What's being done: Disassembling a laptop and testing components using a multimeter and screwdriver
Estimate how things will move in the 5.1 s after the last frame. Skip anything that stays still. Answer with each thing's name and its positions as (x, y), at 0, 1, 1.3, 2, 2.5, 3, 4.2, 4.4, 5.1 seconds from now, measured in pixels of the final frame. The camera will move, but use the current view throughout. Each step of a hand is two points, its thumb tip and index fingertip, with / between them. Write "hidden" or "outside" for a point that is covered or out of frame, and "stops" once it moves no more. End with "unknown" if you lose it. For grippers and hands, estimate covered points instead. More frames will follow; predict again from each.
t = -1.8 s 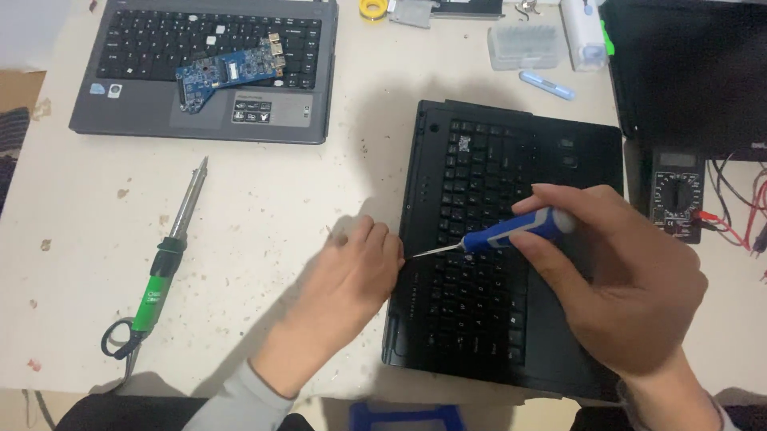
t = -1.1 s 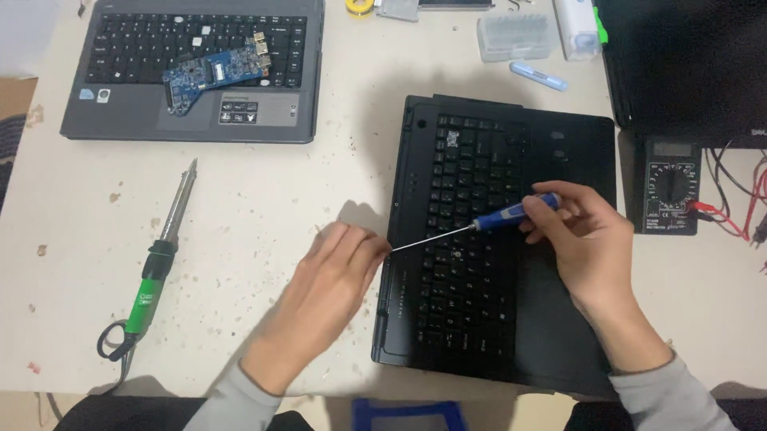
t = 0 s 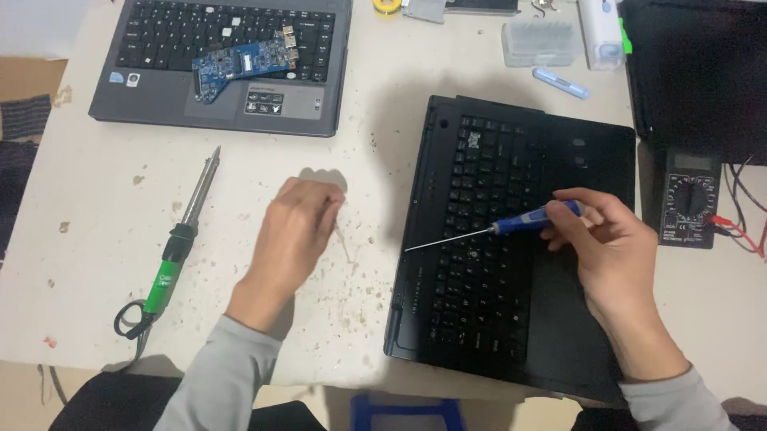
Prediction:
blue-handled screwdriver: (506, 225) (551, 216) (708, 96) (552, 6) (428, 150) (393, 157) (370, 160) (366, 154) (345, 188)
clear plastic screwdriver bit case: (539, 43) (539, 43) (539, 43) (509, 31) (306, 182) (296, 184) (293, 177) (293, 174) (306, 182)
left hand: (337, 205)/(340, 205) (325, 201)/(326, 198) (324, 202)/(332, 196) (313, 198)/(320, 188) (241, 243)/(252, 234) (278, 241)/(272, 211) (275, 221)/(279, 211) (275, 219)/(278, 201) (287, 221)/(287, 211)
right hand: (553, 207)/(557, 196) (616, 182)/(601, 183) (738, 4)/(728, 35) (524, 60)/(523, 8) (329, 210)/(312, 154) (321, 206)/(305, 177) (304, 196)/(297, 165) (298, 192)/(297, 160) (338, 200)/(313, 177)

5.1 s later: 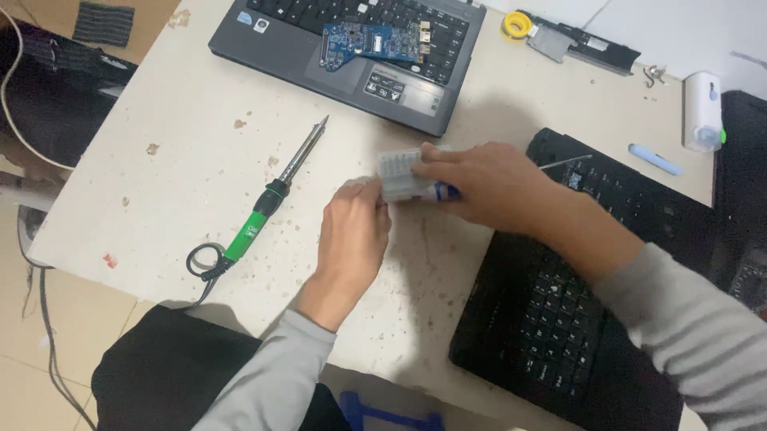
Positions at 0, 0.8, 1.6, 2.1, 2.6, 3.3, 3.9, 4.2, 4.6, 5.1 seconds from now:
blue-handled screwdriver: (451, 190) (457, 108) (467, 96) (749, 183) (650, 243) (629, 179) (624, 169) (611, 167) (613, 178) (613, 181)
clear plastic screwdriver bit case: (410, 174) (416, 165) (421, 160) (429, 159) stops
left hand: (380, 205)/(380, 195) (376, 213)/(376, 209) (407, 181)/(413, 170) (495, 292)/(489, 279) (484, 271)/(491, 256) (507, 237)/(513, 214) (504, 237)/(515, 212) (508, 242)/(516, 213) (509, 240)/(517, 215) (515, 217)/(513, 217)
right hand: (442, 200)/(420, 170) (424, 110)/(430, 113) (437, 99)/(452, 104) outside/(745, 130) (697, 219)/(666, 223) (652, 141)/(648, 154) (616, 144)/(673, 85) (584, 141)/(640, 136) (616, 132)/(635, 116) (617, 141)/(635, 111)

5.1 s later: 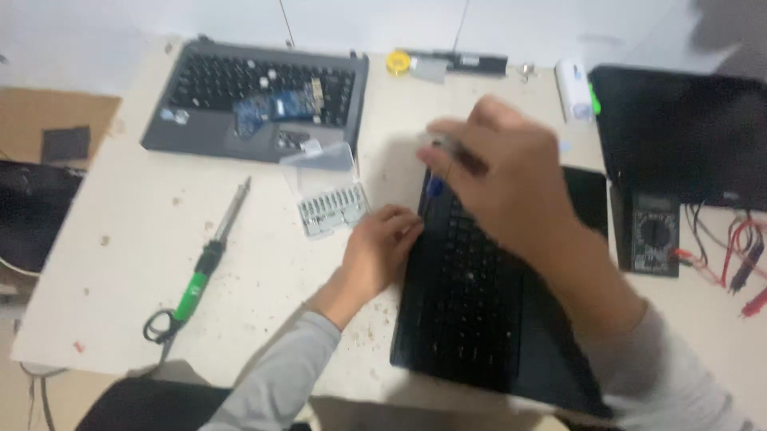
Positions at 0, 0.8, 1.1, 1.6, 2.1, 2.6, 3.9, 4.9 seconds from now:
left hand: (421, 228)/(421, 227) (419, 242)/(424, 218) (419, 239)/(425, 218) (418, 235)/(424, 217) (418, 242)/(423, 217) stops
right hand: (422, 155)/(432, 129) (425, 162)/(424, 126) (430, 165)/(423, 116) (431, 151)/(438, 122) (423, 158)/(430, 138) (440, 155)/(441, 136) (434, 139)/(443, 129) (427, 149)/(432, 138)

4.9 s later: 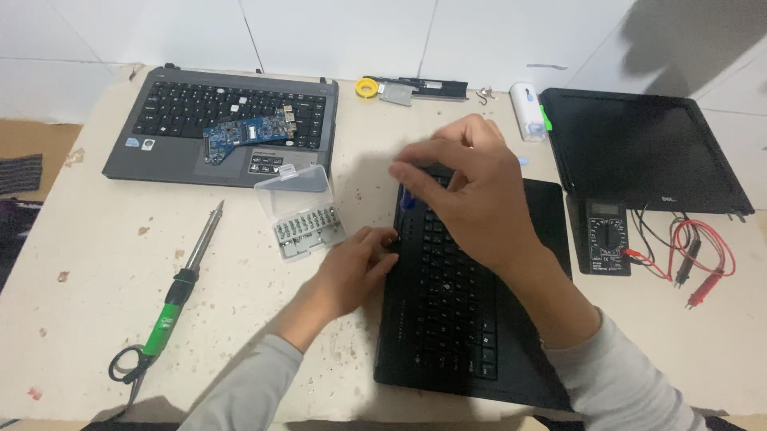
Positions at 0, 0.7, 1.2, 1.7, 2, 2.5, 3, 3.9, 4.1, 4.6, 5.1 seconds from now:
right hand: (398, 169)/(402, 158) (414, 167)/(404, 133) (420, 170)/(404, 132) (403, 172)/(401, 141) (415, 164)/(411, 125) (407, 160)/(409, 137) (393, 163)/(401, 148) (396, 159)/(399, 148) (415, 161)/(402, 139) (396, 158)/(396, 149) (413, 154)/(412, 122)

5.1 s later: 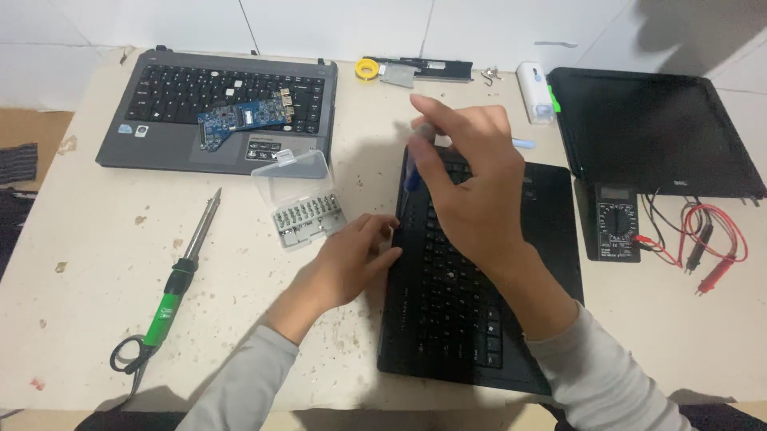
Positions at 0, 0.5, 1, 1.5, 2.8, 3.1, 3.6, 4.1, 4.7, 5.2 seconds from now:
blue-handled screwdriver: (412, 176) (414, 155) (411, 182) (413, 177) (411, 186) (414, 185) (416, 181) (417, 184) (420, 178) (424, 174)
right hand: (417, 137)/(415, 102) (395, 154)/(403, 119) (404, 146)/(402, 122) (425, 140)/(407, 119) (406, 144)/(411, 130) (400, 145)/(409, 131) (423, 138)/(413, 113) (429, 147)/(413, 126) (429, 138)/(424, 107) (440, 136)/(427, 116)

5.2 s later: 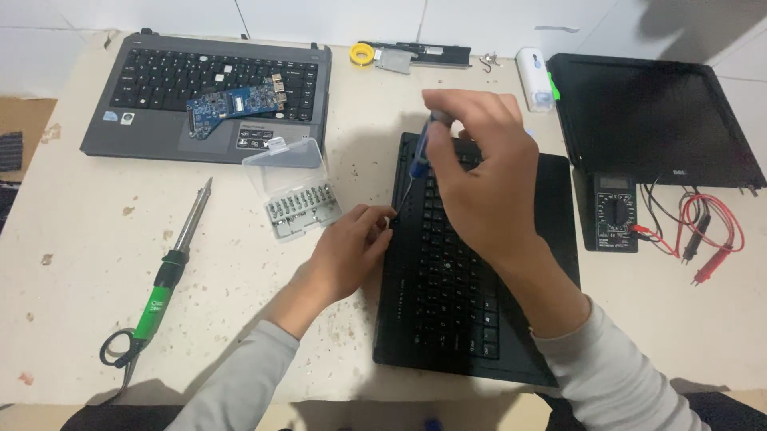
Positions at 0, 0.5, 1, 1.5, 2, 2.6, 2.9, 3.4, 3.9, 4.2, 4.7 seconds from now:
blue-handled screwdriver: (419, 162) (415, 170) (416, 166) (421, 147) (415, 172) (401, 184) (410, 166) (482, 212) (487, 208) (522, 149) (458, 97)
left hand: (388, 231)/(395, 216) (389, 232)/(395, 216) (389, 231)/(395, 216) (388, 232)/(393, 218) (397, 221)/(394, 213) (394, 215)/(381, 214) (340, 211)/(349, 209) (300, 203)/(294, 208) (295, 200)/(291, 211) (359, 221)/(356, 226) (422, 274)/(415, 224)
right hand: (437, 121)/(423, 100) (407, 129)/(418, 104) (415, 127)/(419, 93) (401, 132)/(409, 108) (411, 135)/(415, 124) (397, 151)/(394, 124) (421, 131)/(428, 102) (526, 181)/(532, 164) (532, 174)/(539, 158) (573, 109)/(582, 93) (472, 54)/(478, 43)

